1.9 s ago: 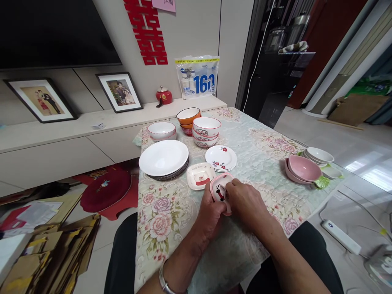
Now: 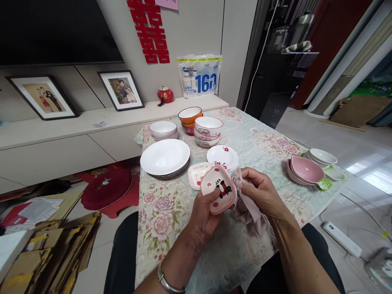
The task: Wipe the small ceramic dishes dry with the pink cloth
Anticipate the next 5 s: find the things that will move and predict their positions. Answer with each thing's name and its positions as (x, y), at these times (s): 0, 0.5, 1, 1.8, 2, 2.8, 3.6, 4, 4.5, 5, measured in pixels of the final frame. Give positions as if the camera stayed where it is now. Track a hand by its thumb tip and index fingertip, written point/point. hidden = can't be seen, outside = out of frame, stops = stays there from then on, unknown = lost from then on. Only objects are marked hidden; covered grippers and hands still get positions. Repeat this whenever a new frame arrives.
pink square cat dish: (219, 189) (226, 195) (245, 220) (234, 206) (231, 200) (219, 190) (232, 203) (224, 194) (226, 199) (224, 193)
pink cloth: (246, 204) (254, 202) (231, 185) (261, 209) (258, 208) (247, 218) (260, 220) (254, 218) (256, 223) (253, 217)
left hand: (226, 188)/(220, 177) (231, 192)/(226, 183) (250, 210)/(244, 203) (238, 197)/(234, 189) (234, 193)/(229, 186) (225, 187)/(214, 174) (234, 200)/(234, 189) (223, 188)/(219, 181) (226, 191)/(223, 181) (229, 189)/(224, 179)
right hand: (236, 184)/(236, 182) (242, 182)/(241, 181) (232, 185)/(233, 188) (240, 177)/(239, 180) (242, 178)/(241, 177) (228, 180)/(231, 185) (232, 186)/(239, 193) (231, 179)/(241, 190) stops

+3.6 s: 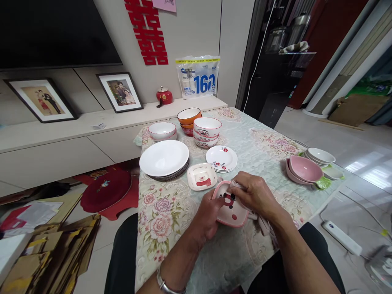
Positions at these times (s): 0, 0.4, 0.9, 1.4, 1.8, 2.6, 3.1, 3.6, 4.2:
pink square cat dish: (231, 203) (224, 195) (225, 200) (224, 193) (229, 202) (227, 201) (222, 195) (223, 194) (226, 201)
pink cloth: (260, 220) (254, 218) (255, 223) (253, 217) (260, 222) (258, 223) (250, 217) (251, 198) (220, 185)
left hand: (233, 200)/(233, 190) (222, 189)/(219, 182) (225, 191)/(222, 182) (228, 190)/(223, 179) (233, 197)/(233, 189) (229, 194)/(227, 183) (223, 192)/(218, 181) (223, 191)/(219, 178) (230, 206)/(230, 190)
right hand: (232, 186)/(238, 193) (230, 179)/(240, 190) (230, 180)/(237, 189) (232, 180)/(238, 188) (232, 186)/(239, 190) (232, 182)/(238, 190) (235, 175)/(236, 188) (242, 174)/(239, 173) (228, 198)/(221, 204)

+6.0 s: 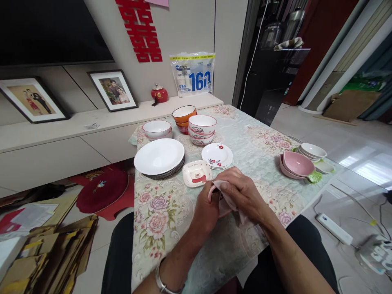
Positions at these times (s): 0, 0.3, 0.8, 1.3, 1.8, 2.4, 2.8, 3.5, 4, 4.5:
pink square cat dish: (219, 198) (219, 193) (219, 193) (221, 187) (216, 189) (218, 190) (215, 187) (218, 189) (220, 189) (215, 190)
pink cloth: (235, 207) (241, 206) (234, 204) (238, 212) (231, 206) (224, 193) (231, 211) (232, 208) (238, 212) (233, 210)
left hand: (221, 188)/(223, 186) (214, 185)/(216, 178) (218, 190)/(216, 176) (219, 188)/(216, 174) (212, 186)/(208, 173) (217, 190)/(214, 175) (205, 182)/(203, 172) (211, 186)/(210, 173) (218, 187)/(217, 176) (210, 184)/(212, 177)
right hand: (220, 183)/(213, 188) (228, 172)/(220, 175) (229, 182)/(218, 179) (227, 175)/(224, 176) (227, 181)/(219, 176) (227, 185)/(220, 180) (220, 179)/(219, 182) (228, 183)/(221, 178) (229, 180)/(226, 180) (223, 181)/(223, 182)

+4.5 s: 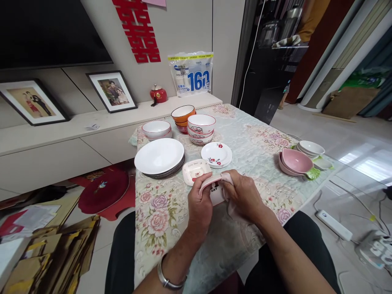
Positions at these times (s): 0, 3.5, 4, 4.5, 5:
pink cloth: (233, 207) (256, 200) stops
right hand: (223, 180)/(223, 180) (225, 194)/(223, 196) (220, 194)/(219, 199) (221, 193)/(219, 197) (226, 191)/(224, 194)

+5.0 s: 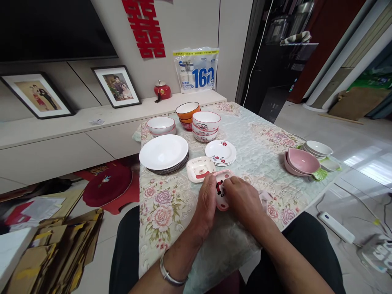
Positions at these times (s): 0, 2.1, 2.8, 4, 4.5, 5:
pink square cat dish: (223, 190) (225, 188) (222, 186) (231, 183) (241, 173) (238, 177)
pink cloth: (262, 199) (257, 209) (253, 213) stops
left hand: (216, 176)/(227, 174) (212, 173)/(217, 172) (205, 173)/(214, 170) (213, 173)/(222, 171) (223, 175)/(231, 177) (228, 180)/(231, 179)
right hand: (230, 189)/(228, 192) (235, 174)/(243, 185) (237, 175)/(231, 172) (234, 174)/(239, 184) (244, 168)/(245, 176) (242, 171)/(243, 178)

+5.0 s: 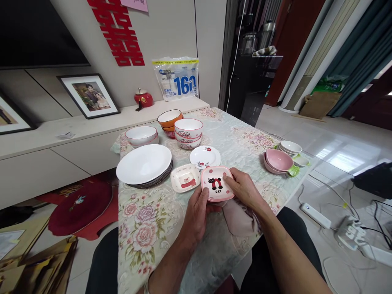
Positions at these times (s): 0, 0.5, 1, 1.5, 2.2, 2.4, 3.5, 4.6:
pink square cat dish: (217, 184) (217, 184) (223, 173) (259, 135) (264, 140) (264, 139) (255, 138) (255, 138)
right hand: (225, 175)/(227, 182) (224, 178)/(225, 184) (231, 169)/(232, 174) (263, 130)/(265, 135) (263, 135)/(265, 136) (266, 136)/(265, 135) (199, 177)/(192, 176) (196, 185)/(201, 190)

